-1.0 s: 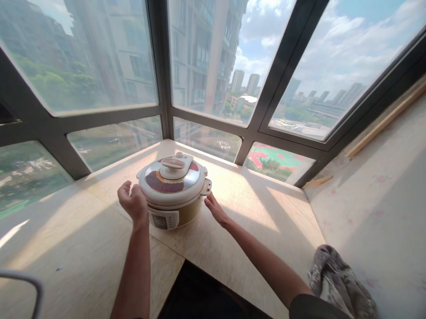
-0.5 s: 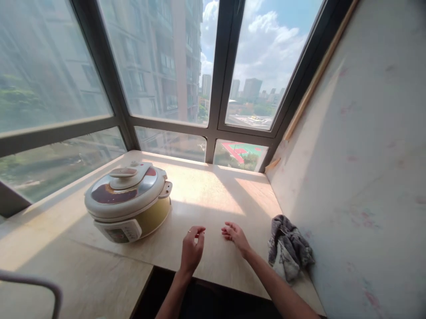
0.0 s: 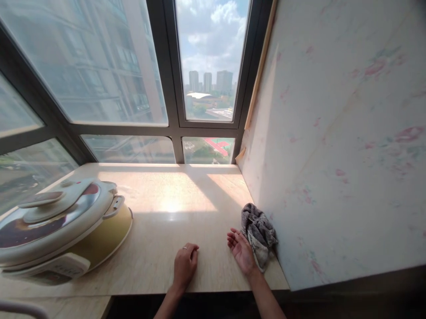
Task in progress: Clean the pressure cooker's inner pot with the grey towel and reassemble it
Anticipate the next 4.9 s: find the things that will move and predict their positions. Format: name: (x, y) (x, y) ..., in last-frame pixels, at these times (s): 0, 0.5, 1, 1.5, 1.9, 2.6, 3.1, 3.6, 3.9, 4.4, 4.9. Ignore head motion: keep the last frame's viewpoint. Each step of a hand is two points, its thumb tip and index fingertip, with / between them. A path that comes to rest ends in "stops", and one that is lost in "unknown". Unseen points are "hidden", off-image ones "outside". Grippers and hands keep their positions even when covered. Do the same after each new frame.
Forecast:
cream and gold pressure cooker body: (79, 252) (79, 252) (79, 252) (79, 252) (79, 252) (79, 252) (79, 252) (77, 255) (87, 253) (94, 256) (140, 262)
white and maroon cooker lid: (55, 215) (55, 215) (55, 215) (55, 215) (55, 215) (55, 215) (55, 215) (51, 220) (68, 216) (74, 219) (132, 217)
left hand: (195, 250)/(198, 252) (194, 252)/(198, 253) (193, 253)/(198, 254) (193, 254)/(198, 255) (193, 255)/(199, 255) (186, 266)/(193, 260) (36, 301)/(47, 293) outside outside (7, 232)/(10, 239) (86, 227)/(89, 226)
right hand: (235, 234)/(233, 230) (235, 233)/(232, 229) (234, 233)/(232, 229) (234, 234)/(232, 230) (224, 242)/(224, 238) (206, 236)/(204, 236) (136, 211)/(140, 210) (109, 211)/(118, 201) (111, 210)/(123, 196) (116, 214)/(126, 205) (175, 209)/(179, 202)

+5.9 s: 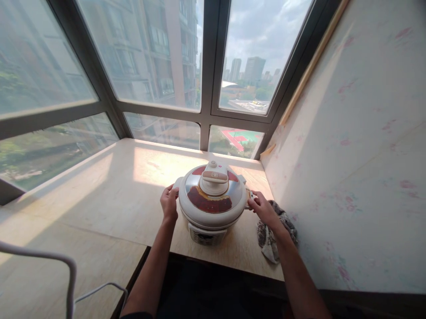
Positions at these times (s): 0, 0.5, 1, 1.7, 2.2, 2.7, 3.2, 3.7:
right hand: (248, 198)/(248, 192) (248, 198)/(247, 196) (249, 200)/(248, 197) (249, 199)/(249, 196) (249, 197)/(251, 192) (214, 182)/(209, 168) (202, 183)/(197, 172) (202, 177)/(203, 170)

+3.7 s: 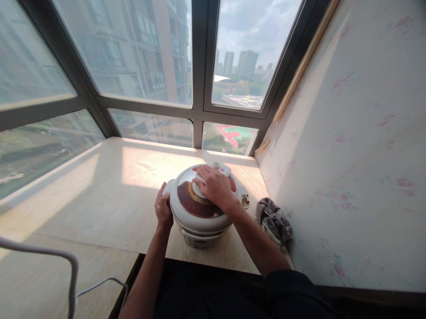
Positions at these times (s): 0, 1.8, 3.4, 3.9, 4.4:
cream and gold pressure cooker body: (202, 236) (207, 220) (204, 222) (207, 218) (195, 225)
white and maroon cooker lid: (204, 196) hidden (237, 173) stops
black inner pot: hidden (205, 198) (205, 198) (205, 198) (193, 204)
left hand: (168, 191)/(166, 183) (167, 192)/(167, 184) (167, 193)/(166, 186) (168, 192)/(171, 188) (151, 203)/(155, 197)

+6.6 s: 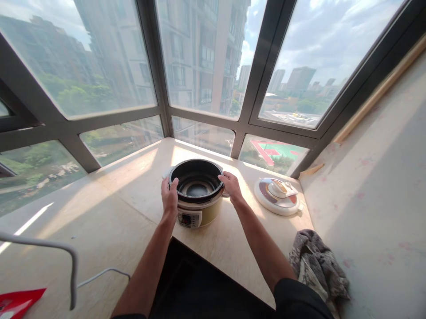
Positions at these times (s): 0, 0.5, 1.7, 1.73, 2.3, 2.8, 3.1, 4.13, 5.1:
black inner pot: (196, 181) (195, 177) (278, 232) (276, 234) (263, 240) (261, 240) (261, 239) (260, 239) hidden
grey towel: (318, 268) (318, 268) (318, 268) (318, 268) (318, 268) (320, 269) (313, 266) (312, 305) (255, 236)
right hand: (219, 175)/(223, 180) (222, 169)/(230, 160) (307, 258)/(325, 240) (305, 260)/(322, 242) (289, 262)/(301, 244) (310, 256)/(321, 245) (290, 255)/(310, 244) (314, 302)/(319, 295) (249, 225)/(248, 212)

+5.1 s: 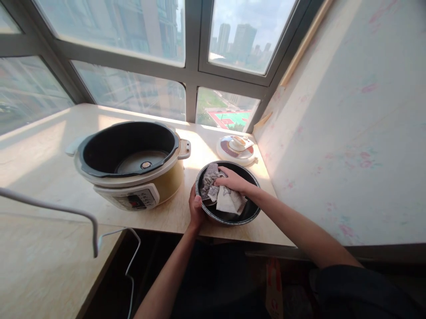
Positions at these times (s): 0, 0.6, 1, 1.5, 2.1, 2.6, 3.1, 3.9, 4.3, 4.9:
grey towel: (222, 191) (241, 201) (230, 189) (239, 201) (239, 167) (208, 186) (210, 202) (251, 204) (246, 181) (224, 197)
right hand: (215, 182)/(212, 170) (241, 204)/(231, 209) (218, 184)/(213, 183) (235, 206)/(231, 215) (247, 166)/(238, 171) (218, 180)/(203, 174) (223, 204)/(206, 206) (260, 204)/(248, 215) (248, 178)/(241, 179) (213, 192)/(208, 181)

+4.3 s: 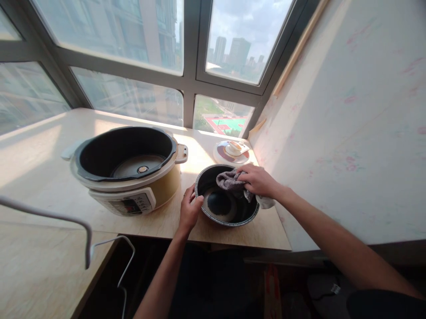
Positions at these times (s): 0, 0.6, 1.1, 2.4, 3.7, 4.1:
grey towel: (242, 184) (224, 202) (236, 205) (236, 204) (286, 190) (297, 215)
left hand: (201, 196)/(199, 183) (201, 196)/(199, 183) (201, 196)/(200, 184) (200, 196)/(200, 184) (237, 214)/(232, 194) (236, 218)/(236, 222)
right hand: (245, 182)/(237, 184) (210, 197)/(205, 186) (228, 213)/(220, 210) (223, 216)/(218, 215) (300, 186)/(305, 185) (307, 211)/(312, 199)

